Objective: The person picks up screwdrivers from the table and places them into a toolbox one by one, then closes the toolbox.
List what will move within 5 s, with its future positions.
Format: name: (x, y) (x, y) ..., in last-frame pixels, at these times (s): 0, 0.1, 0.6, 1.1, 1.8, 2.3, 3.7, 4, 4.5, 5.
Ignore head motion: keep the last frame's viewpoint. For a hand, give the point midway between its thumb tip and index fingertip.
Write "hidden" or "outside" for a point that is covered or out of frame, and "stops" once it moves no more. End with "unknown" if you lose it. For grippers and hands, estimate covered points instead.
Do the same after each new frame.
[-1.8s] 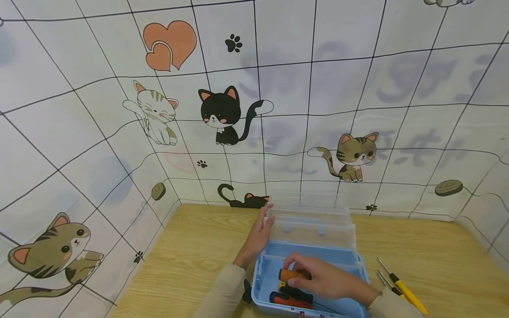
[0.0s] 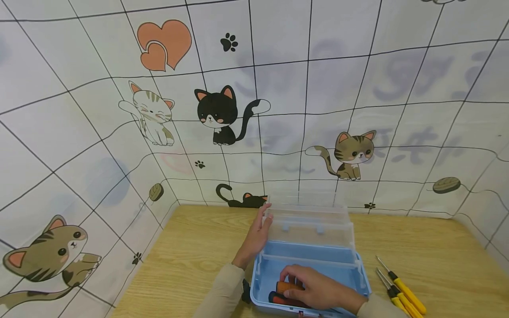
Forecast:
right hand: (285, 289) (285, 289) (283, 292) (283, 290) (286, 289) (287, 287) (306, 286) (315, 283) (335, 276) (358, 265)

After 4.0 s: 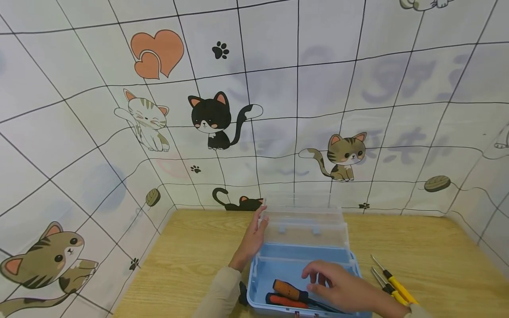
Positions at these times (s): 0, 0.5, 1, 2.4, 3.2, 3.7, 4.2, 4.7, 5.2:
right hand: (309, 283) (329, 275) (350, 264) (388, 260) (394, 267) (396, 273) stops

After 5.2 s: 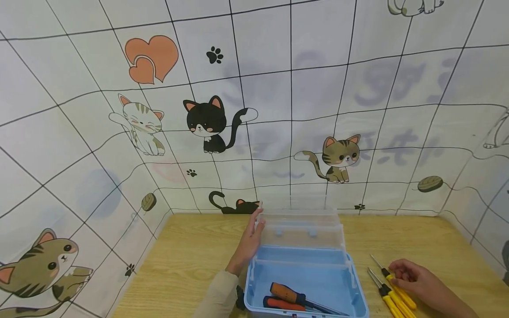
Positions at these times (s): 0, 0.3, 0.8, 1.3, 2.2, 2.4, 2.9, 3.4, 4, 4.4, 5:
small yellow screwdriver: (394, 282) (397, 282) (398, 279) (401, 276) (401, 268) (401, 265) (398, 259) (394, 254) (390, 250) (384, 244) (372, 238)
right hand: (393, 276) (393, 275) (397, 273) (398, 267) (398, 261) (399, 257) (396, 250) (390, 248) (385, 243) (381, 238) (369, 231)

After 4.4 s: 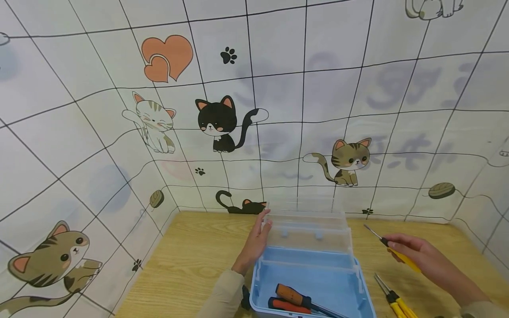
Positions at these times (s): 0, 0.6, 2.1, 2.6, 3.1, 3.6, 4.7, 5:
small yellow screwdriver: (394, 249) (381, 243) (340, 222) (329, 218) (320, 217) (314, 218) (312, 225) (311, 226)
right hand: (390, 243) (378, 236) (339, 220) (327, 216) (318, 216) (312, 219) (309, 225) (310, 225)

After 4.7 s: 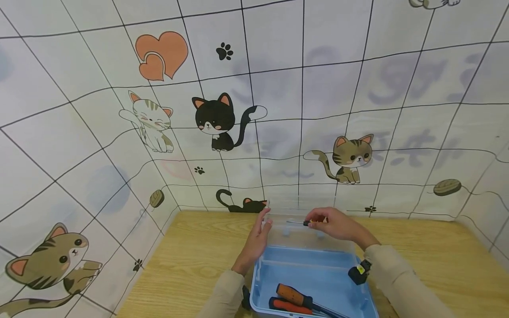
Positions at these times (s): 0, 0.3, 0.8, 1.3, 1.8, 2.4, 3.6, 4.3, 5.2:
right hand: (310, 224) (310, 225) (311, 224) (312, 223) (315, 222) (326, 219) (387, 258) (402, 278) (402, 293)

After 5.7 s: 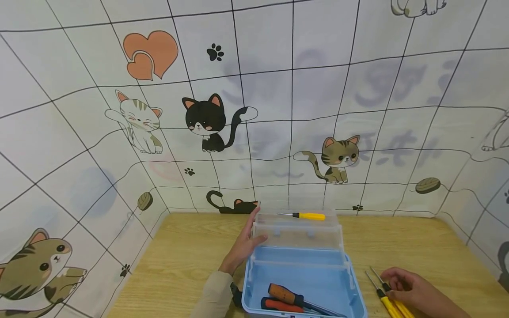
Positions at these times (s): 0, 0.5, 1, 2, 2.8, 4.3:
small yellow screwdriver: (394, 296) (396, 294) (399, 290) (401, 286) (401, 281) (390, 259)
right hand: (386, 287) (388, 282) (390, 278) (391, 273) (393, 270) (385, 249)

